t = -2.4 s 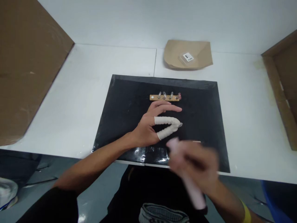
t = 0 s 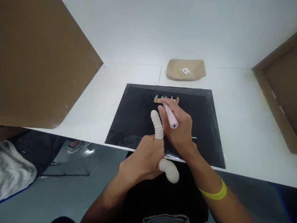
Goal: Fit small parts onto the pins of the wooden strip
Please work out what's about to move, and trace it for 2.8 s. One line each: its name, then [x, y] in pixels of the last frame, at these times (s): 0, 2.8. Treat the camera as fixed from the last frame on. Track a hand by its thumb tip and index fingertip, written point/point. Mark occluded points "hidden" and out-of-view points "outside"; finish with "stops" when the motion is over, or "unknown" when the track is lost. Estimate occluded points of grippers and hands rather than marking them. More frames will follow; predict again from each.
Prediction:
pink handheld tool: [170, 115] [273, 99]
left hand: [185, 162]/[169, 148] [219, 162]/[202, 119]
right hand: [159, 108]/[159, 102] [296, 98]/[292, 89]

